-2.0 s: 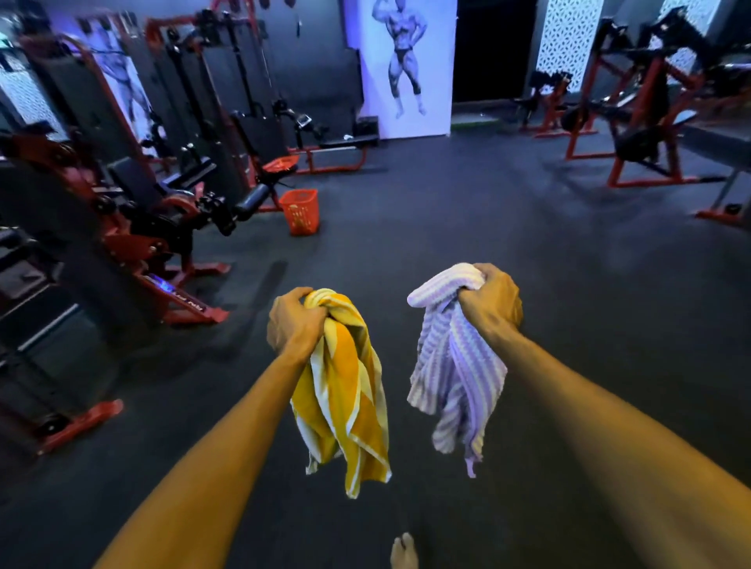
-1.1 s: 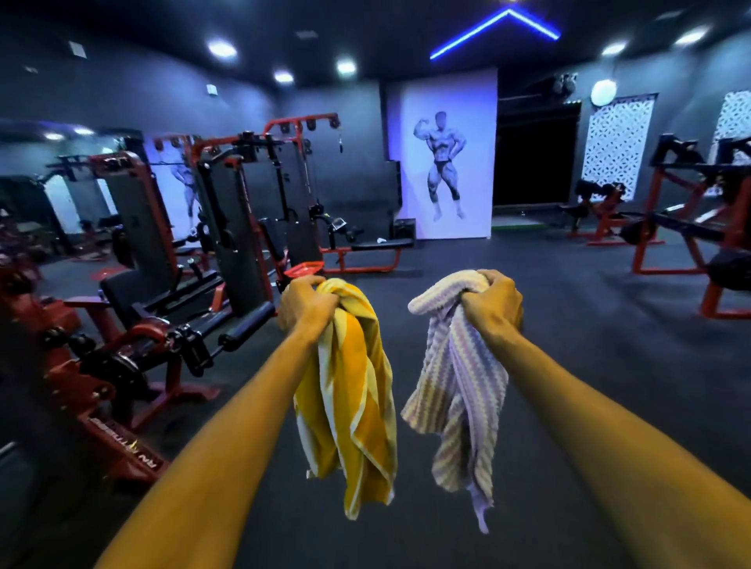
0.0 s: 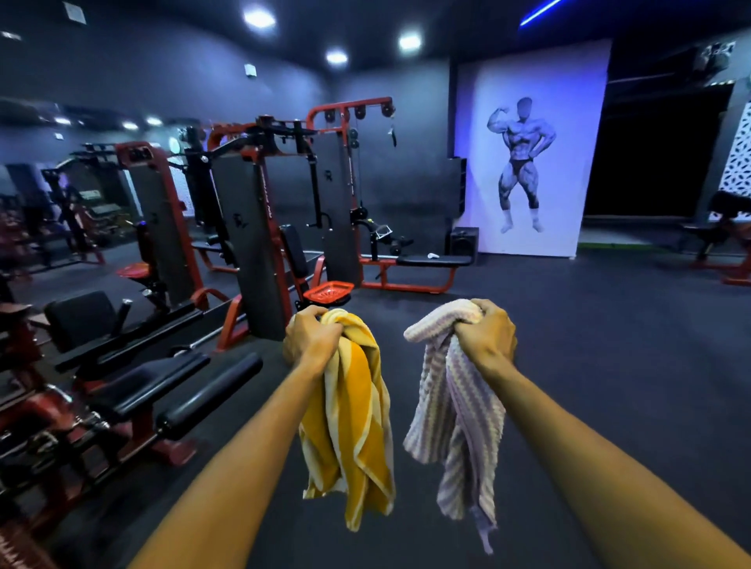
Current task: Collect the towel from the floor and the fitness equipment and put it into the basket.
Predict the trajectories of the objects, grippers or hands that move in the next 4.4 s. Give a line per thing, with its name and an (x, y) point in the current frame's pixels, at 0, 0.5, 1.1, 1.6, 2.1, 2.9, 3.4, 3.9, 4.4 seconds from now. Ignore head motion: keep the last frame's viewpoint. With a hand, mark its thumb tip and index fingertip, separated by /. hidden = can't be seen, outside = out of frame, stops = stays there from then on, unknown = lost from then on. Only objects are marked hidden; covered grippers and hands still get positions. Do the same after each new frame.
yellow and white striped towel: (350, 413) (377, 318) (349, 295) (341, 280) (332, 287) (329, 312) stops
lavender and white striped towel: (456, 405) (433, 290) (387, 271) (371, 265) (356, 261) (338, 268) (335, 277) (328, 296) (324, 298)
left hand: (342, 320)/(335, 307) (359, 265)/(353, 261) (341, 261)/(337, 258) (330, 255)/(327, 251) (320, 267)/(317, 265) (316, 286)/(313, 287) (319, 288)/(316, 290) (310, 298)/(308, 300) (308, 297)/(307, 299)
right hand: (462, 321)/(461, 301) (426, 258)/(424, 247) (387, 257)/(384, 252) (368, 256)/(365, 253) (353, 257)/(350, 255) (334, 269)/(331, 269) (327, 279)/(322, 281) (322, 298)/(317, 303) (317, 289)/(314, 292)

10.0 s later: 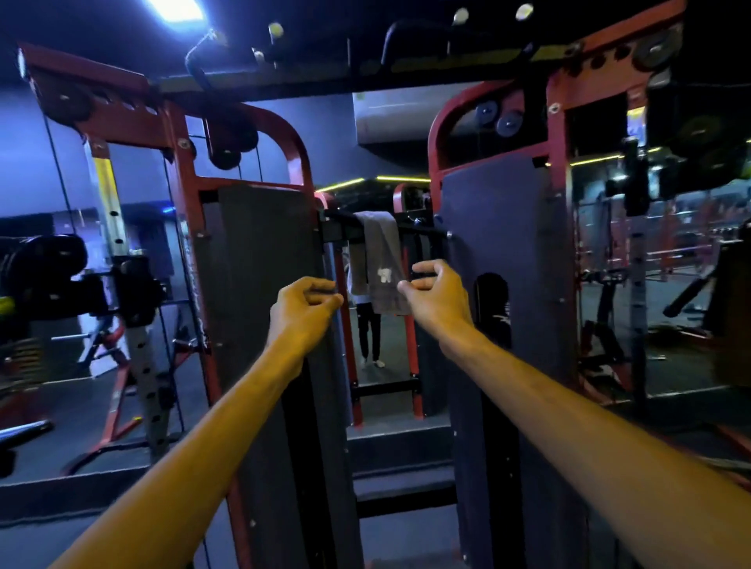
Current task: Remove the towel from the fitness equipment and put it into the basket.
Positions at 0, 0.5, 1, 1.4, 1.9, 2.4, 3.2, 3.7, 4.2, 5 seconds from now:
grey towel with elephant print: (383, 263) (383, 263) (383, 263) (390, 264) (378, 268) (381, 286) (435, 445) (531, 503) outside outside
left hand: (340, 294)/(336, 284) (360, 274)/(357, 271) (393, 244)/(372, 241) (396, 228)/(368, 227) (379, 237)/(377, 238) (386, 261)/(384, 263) (440, 375)/(433, 374) (524, 433)/(515, 426) (610, 505)/(585, 489) outside
right hand: (400, 279)/(412, 267) (391, 263)/(401, 257) (395, 236)/(403, 228) (378, 213)/(385, 212) (371, 215)/(376, 216) (384, 237)/(384, 234) (434, 341)/(436, 354) (528, 383)/(534, 402) (683, 486)/(684, 486) outside

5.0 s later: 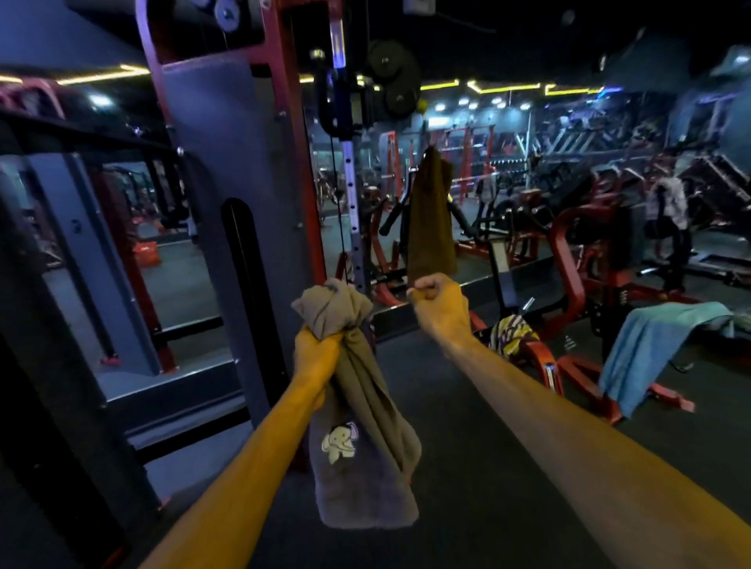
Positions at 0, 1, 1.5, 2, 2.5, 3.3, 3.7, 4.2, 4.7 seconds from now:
grey towel with elephant print: (358, 411) (387, 284) (398, 254) (397, 252) (398, 251) (414, 321) (396, 475) outside hidden
brown towel: (431, 219) (431, 219) (431, 219) (433, 222) (458, 221) (517, 363) (525, 468) outside hidden
left hand: (344, 319)/(337, 312) (385, 230)/(380, 234) (397, 203)/(389, 205) (391, 200)/(385, 198) (396, 200)/(391, 197) (412, 259)/(402, 262) (387, 400)/(372, 399) outside unknown
right hand: (411, 285)/(418, 282) (417, 181)/(438, 175) (419, 175)/(448, 153) (431, 166)/(438, 167) (457, 149)/(461, 159) (502, 260)/(502, 273) (499, 364)/(511, 384) outside unknown

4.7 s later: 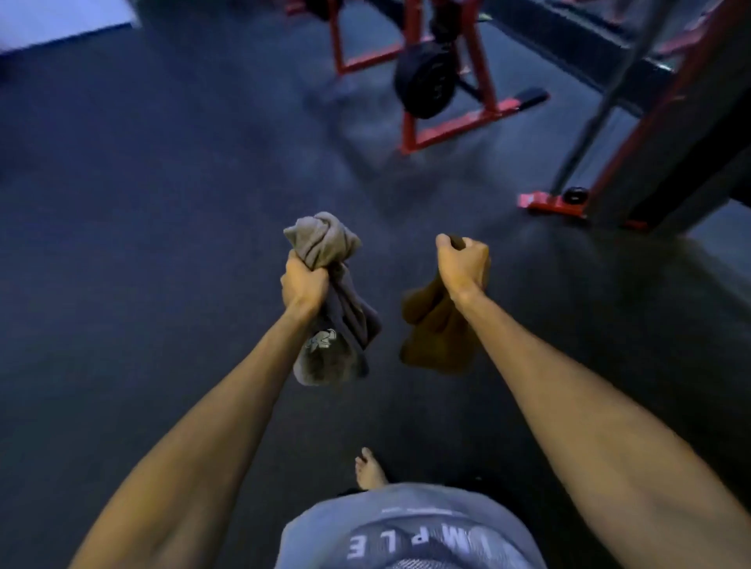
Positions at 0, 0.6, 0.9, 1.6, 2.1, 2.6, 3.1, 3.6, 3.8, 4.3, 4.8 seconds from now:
grey towel with elephant print: (334, 305) (14, 347) outside outside outside outside outside outside outside outside outside
brown towel: (441, 323) (132, 285) (0, 291) outside outside outside outside outside outside outside outside
left hand: (319, 272)/(312, 255) outside outside outside outside outside outside outside outside outside outside
right hand: (442, 241)/(443, 263) (41, 223)/(64, 237) outside outside outside outside outside outside outside outside outside

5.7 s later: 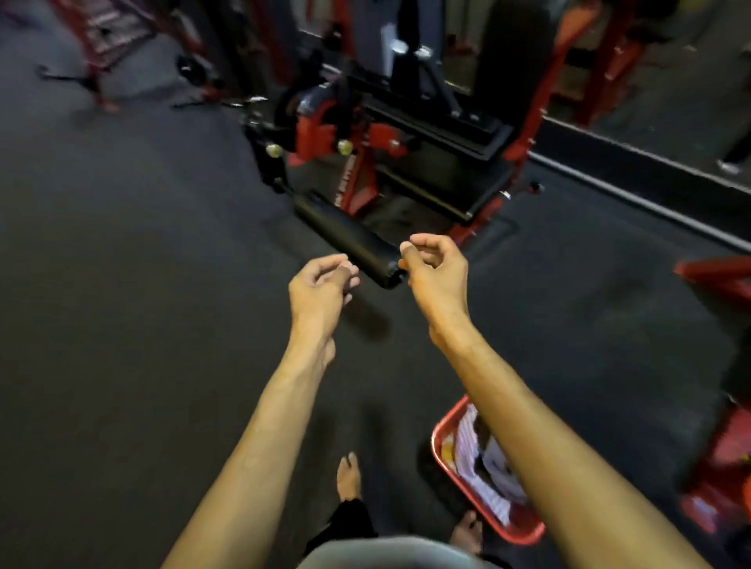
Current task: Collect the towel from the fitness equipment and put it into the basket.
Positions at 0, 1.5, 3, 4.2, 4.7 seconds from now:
left hand: (339, 262)/(339, 255) outside outside outside outside
right hand: (394, 241)/(400, 237) outside outside outside outside

